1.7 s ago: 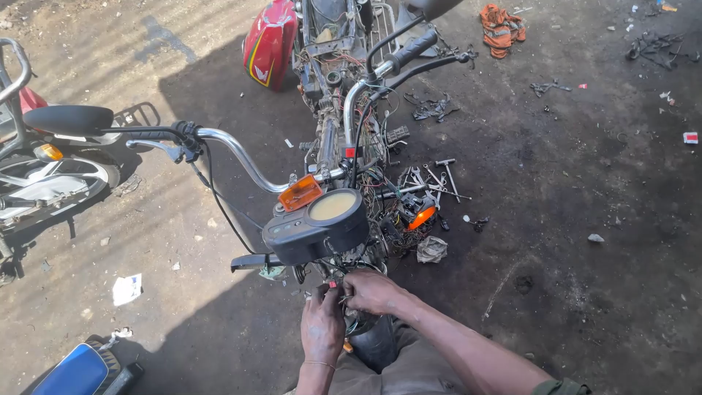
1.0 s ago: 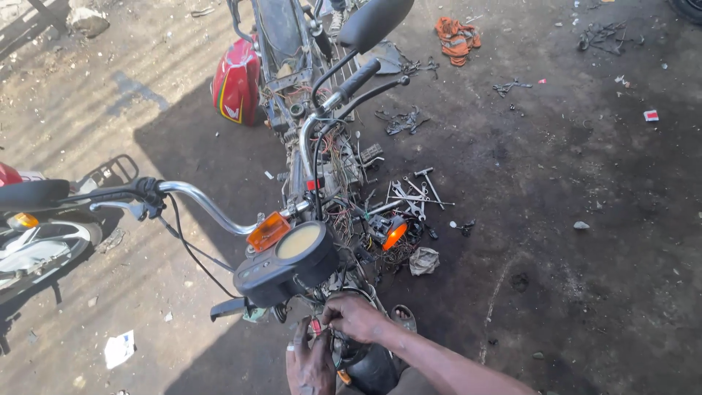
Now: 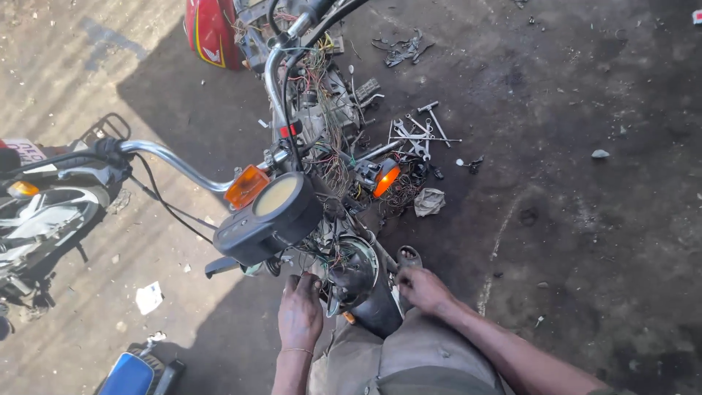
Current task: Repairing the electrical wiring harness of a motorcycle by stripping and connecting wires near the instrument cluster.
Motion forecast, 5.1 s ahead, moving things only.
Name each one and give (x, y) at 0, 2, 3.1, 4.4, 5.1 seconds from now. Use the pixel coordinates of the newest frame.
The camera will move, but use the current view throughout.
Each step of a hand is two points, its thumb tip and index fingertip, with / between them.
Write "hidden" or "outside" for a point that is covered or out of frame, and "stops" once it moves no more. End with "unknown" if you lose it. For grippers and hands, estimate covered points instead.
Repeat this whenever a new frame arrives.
orange-handled pliers: (349, 318) (342, 312) (334, 321) (363, 305) (356, 310)
left hand: (315, 283)/(316, 283) (323, 275)/(326, 267) (318, 271)/(313, 267) (320, 274)/(329, 280) (320, 275)/(319, 269)
right hand: (402, 286)/(396, 283) (345, 298)/(374, 294) (337, 294)/(324, 316) (378, 324)/(371, 319) (366, 324)/(359, 322)

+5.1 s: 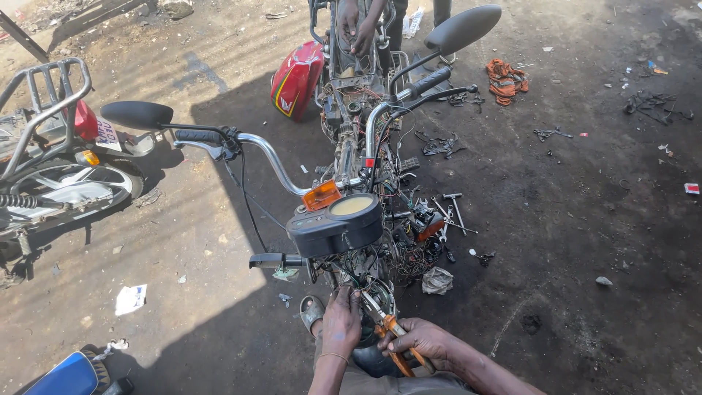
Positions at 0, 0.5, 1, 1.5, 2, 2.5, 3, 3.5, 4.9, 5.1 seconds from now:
orange-handled pliers: (389, 327) (392, 321) (390, 325) (388, 325) (383, 317) (385, 310) (385, 310) (383, 311) (408, 326) (426, 344)
left hand: (356, 291)/(353, 288) (357, 298)/(354, 288) (355, 291)/(353, 291) (349, 286)/(346, 286) (359, 292)/(354, 293) (360, 296)/(361, 287) (363, 296)/(363, 296) (363, 296)/(361, 302) (364, 306)/(358, 315) (359, 297)/(354, 307)
right hand: (391, 348)/(384, 345) (394, 340)/(389, 334) (393, 345)/(386, 340) (390, 344)/(380, 339) (382, 335)/(380, 334) (380, 327)/(379, 324) (383, 327)/(378, 323) (389, 337)/(384, 319) (413, 349)/(422, 349) (439, 366)/(448, 359)

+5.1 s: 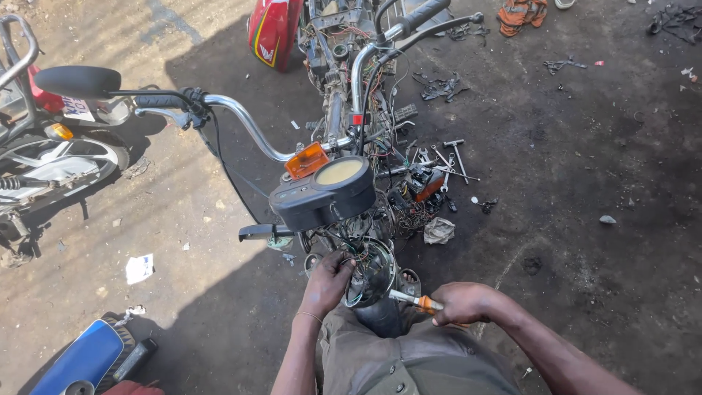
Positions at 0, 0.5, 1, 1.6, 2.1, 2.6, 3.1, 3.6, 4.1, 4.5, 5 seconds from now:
orange-handled pliers: (423, 303) (381, 319) (373, 314) stops
left hand: (352, 262)/(348, 271) (357, 263)/(354, 271) (352, 267)/(347, 271) (350, 270)/(347, 263) (347, 275)/(351, 259) (348, 275)/(351, 271) (352, 268)/(353, 263) (348, 268)/(353, 269) (349, 262)/(347, 267) (349, 260)/(352, 257) (352, 271)/(351, 264)
right hand: (437, 323)/(446, 314) (379, 329)/(390, 324) (381, 295)/(390, 291) (364, 256)/(363, 258) (359, 255)/(360, 257) (360, 255)/(365, 259) (367, 254)/(365, 254) (362, 275)/(361, 277) (355, 272)/(357, 269) (360, 267)/(365, 265) (363, 267)/(366, 267)

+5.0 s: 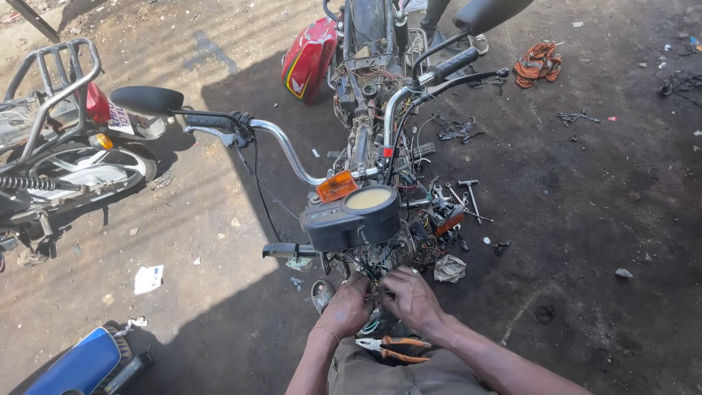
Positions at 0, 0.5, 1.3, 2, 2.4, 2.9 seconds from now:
right hand: (385, 296)/(389, 297) (390, 301)/(393, 297) (388, 294)/(389, 295) (382, 287)/(390, 293) (450, 202)/(447, 214) (445, 202)/(449, 207)

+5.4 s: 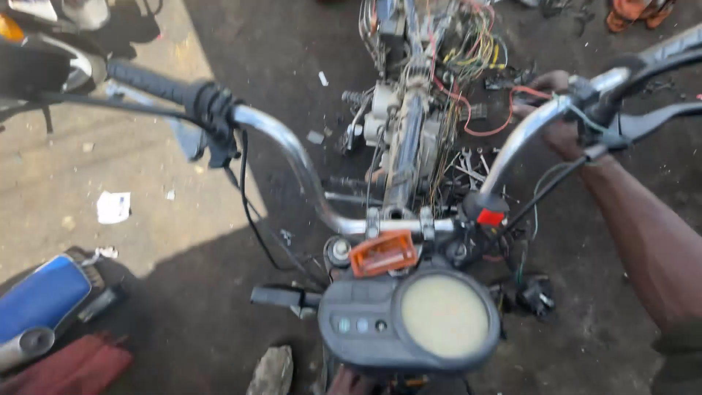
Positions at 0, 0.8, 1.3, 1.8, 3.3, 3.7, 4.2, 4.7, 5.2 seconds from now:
wire bundle with red connector: hidden outside outside outside outside outside (384, 386) (384, 386) outside
left hand: outside/(379, 383) outside outside outside outside outside outside/(375, 392) outside/(365, 369) outside/(366, 379)
right hand: (513, 114)/(539, 81) outside outside outside outside outside outside outside/(393, 379) outside

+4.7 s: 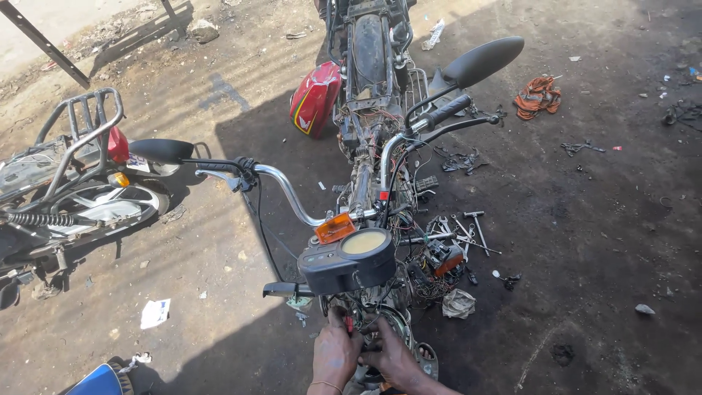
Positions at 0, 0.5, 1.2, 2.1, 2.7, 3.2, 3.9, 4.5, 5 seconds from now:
wire bundle with red connector: (355, 323) (353, 324) (352, 325) (355, 332) (353, 331) (360, 334) (360, 334) (367, 334) (371, 336)
black electrical tape roll: (370, 328) (363, 326) (365, 330) (364, 331) (362, 328) (377, 357) (372, 342) (375, 335) (381, 340)
left hand: (355, 335)/(343, 317) (356, 337)/(342, 319) (357, 332)/(343, 322) (360, 345)/(353, 338) (357, 348)/(355, 341) (366, 344)/(361, 339) (367, 345)/(358, 333) (374, 348)/(362, 341) (376, 345)/(367, 336)
right hand: (359, 357)/(363, 320) (359, 360)/(352, 324) (361, 348)/(363, 321) (369, 349)/(364, 335) (375, 336)/(374, 329) (373, 329)/(372, 339) (369, 351)/(365, 326) (385, 344)/(386, 330) (383, 334)/(378, 335)

